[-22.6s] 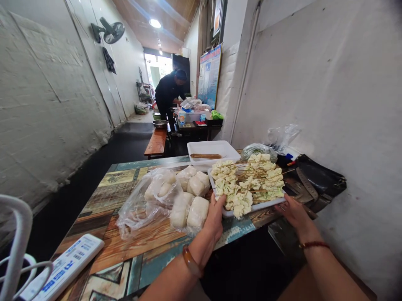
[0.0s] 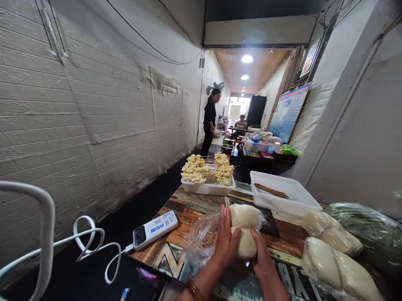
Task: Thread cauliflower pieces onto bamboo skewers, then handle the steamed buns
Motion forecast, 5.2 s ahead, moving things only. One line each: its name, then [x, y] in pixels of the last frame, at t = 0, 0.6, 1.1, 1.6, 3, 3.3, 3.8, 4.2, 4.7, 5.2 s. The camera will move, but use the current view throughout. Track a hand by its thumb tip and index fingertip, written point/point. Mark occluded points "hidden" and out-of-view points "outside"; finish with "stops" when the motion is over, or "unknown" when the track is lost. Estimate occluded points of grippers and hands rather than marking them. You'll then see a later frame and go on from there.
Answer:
wrapped pack of steamed buns: [244, 229] [260, 236] [273, 241] [272, 239] [283, 239] [281, 239] [286, 241] stops
clear plastic bag: [206, 239] [214, 242] [218, 239] [221, 239] [222, 235] [220, 235] [222, 237] [224, 242] [217, 243] [217, 243]
left hand: [237, 228]/[228, 209] [219, 227]/[218, 214] [220, 239]/[222, 225] [202, 212]/[200, 202] [219, 231]/[224, 225] [220, 239]/[225, 229] [223, 235]/[226, 223] [217, 224]/[223, 218] [187, 188]/[185, 181] [189, 190]/[186, 184]

